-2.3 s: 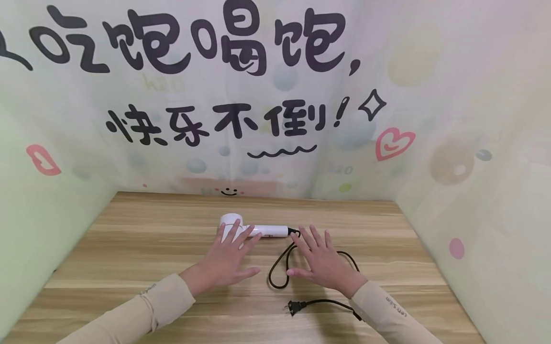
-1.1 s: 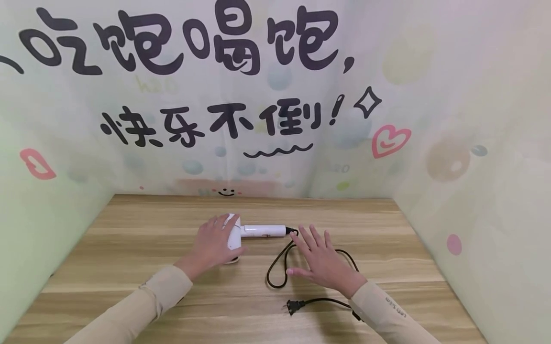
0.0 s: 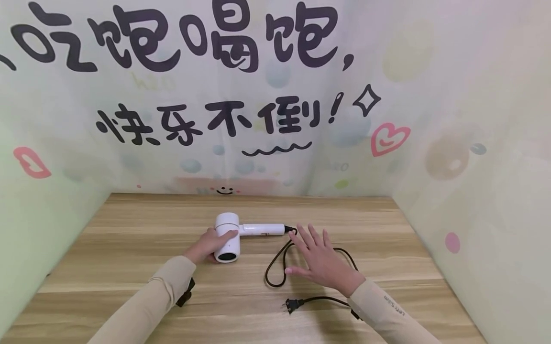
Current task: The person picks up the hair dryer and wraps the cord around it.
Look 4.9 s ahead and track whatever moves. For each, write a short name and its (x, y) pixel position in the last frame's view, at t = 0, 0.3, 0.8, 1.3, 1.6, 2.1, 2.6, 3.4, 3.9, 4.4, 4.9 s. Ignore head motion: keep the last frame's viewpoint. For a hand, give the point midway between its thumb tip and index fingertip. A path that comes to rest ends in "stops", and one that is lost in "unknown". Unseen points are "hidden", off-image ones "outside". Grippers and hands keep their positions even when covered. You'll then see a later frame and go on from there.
white hair dryer with black cord: (239, 231) (240, 231) (240, 222) (240, 216) (239, 213) (239, 220) (238, 227) (234, 233) (245, 235) (253, 236) (251, 234)
left hand: (227, 234) (225, 232) (225, 225) (226, 216) (230, 214) (227, 212) (229, 217) (225, 224) (238, 228) (247, 230) (245, 228)

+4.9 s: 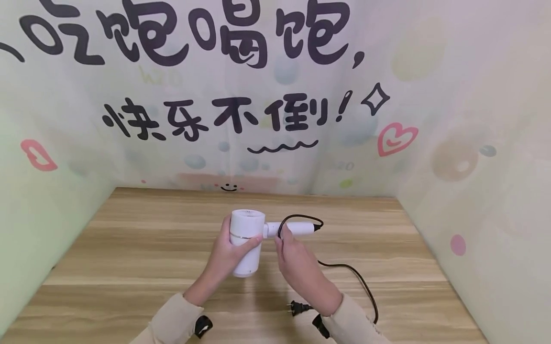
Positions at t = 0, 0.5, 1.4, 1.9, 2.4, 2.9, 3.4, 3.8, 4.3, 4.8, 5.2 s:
white hair dryer with black cord: (259, 232) (262, 235) (261, 241) (260, 237) (260, 238) (261, 238) (263, 245) (263, 250) (268, 256) stops
left hand: (250, 226) (254, 224) (253, 221) (249, 221) (252, 222) (250, 221) (256, 227) (258, 231) (264, 238) (263, 240) (259, 238)
right hand: (278, 233) (273, 235) (263, 243) (264, 251) (267, 248) (268, 243) (286, 232) (283, 243) (292, 237) (290, 245) (282, 251)

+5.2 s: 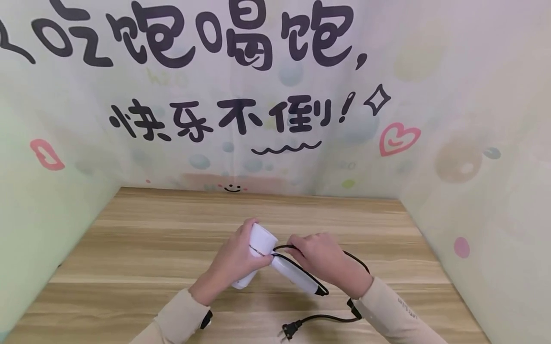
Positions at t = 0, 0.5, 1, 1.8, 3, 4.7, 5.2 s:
white hair dryer with black cord: (269, 254) (267, 248) (267, 246) (265, 243) (266, 243) (266, 255) (268, 266)
left hand: (264, 237) (262, 233) (262, 230) (254, 224) (255, 227) (260, 236) (265, 247)
right hand: (287, 250) (282, 255) (276, 256) (272, 257) (269, 258) unknown

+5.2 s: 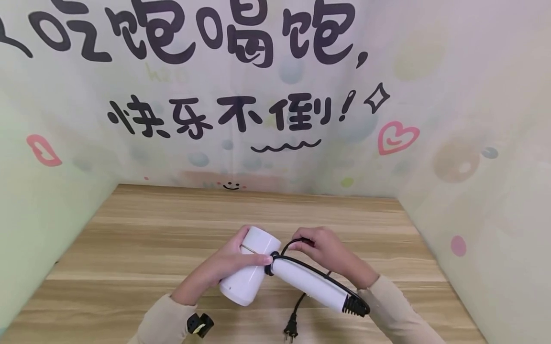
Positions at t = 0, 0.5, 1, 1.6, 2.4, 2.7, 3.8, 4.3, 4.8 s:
white hair dryer with black cord: (268, 264) (270, 267) (268, 262) (262, 252) (257, 242) (257, 238) (264, 241) (265, 243) (265, 252)
left hand: (265, 245) (267, 248) (263, 240) (256, 233) (246, 222) (244, 219) (251, 223) (254, 227) (258, 231)
right hand: (289, 248) (289, 250) (288, 253) (287, 253) (273, 258) (271, 256) (276, 259) (274, 261) (291, 248)

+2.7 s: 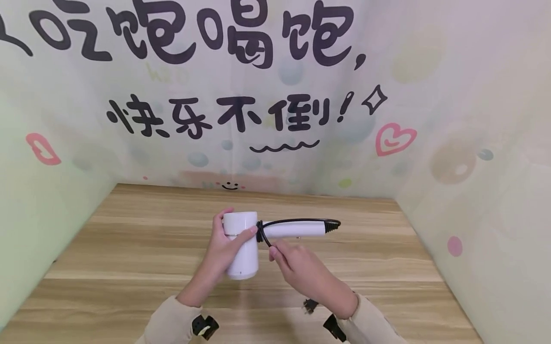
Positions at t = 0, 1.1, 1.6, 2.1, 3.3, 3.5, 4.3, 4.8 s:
white hair dryer with black cord: (256, 237) (263, 240) (264, 242) (264, 250) (266, 265) (265, 263) (263, 255) (258, 248)
left hand: (243, 219) (251, 223) (254, 226) (257, 231) (262, 241) (260, 240) (257, 232) (250, 227)
right hand: (270, 255) (275, 258) (273, 259) (290, 247) (291, 247) (290, 249) (292, 249) (289, 257)

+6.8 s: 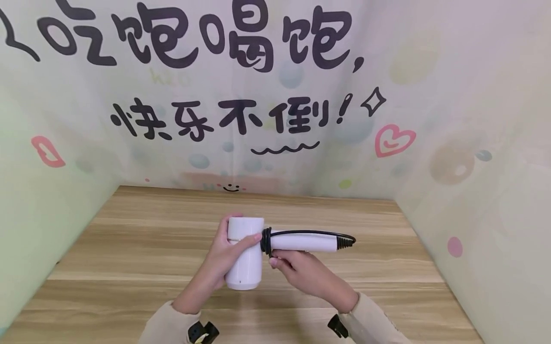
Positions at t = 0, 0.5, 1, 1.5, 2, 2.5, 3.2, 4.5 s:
white hair dryer with black cord: (262, 245) (263, 248) (263, 254) (264, 269) (268, 273) (265, 270) (261, 260) (258, 244)
left hand: (250, 224) (253, 228) (255, 234) (260, 245) (263, 250) (261, 249) (256, 239) (244, 225)
right hand: (272, 264) (274, 256) (279, 256) (287, 255) (284, 249) (282, 251) (273, 255) (261, 264)

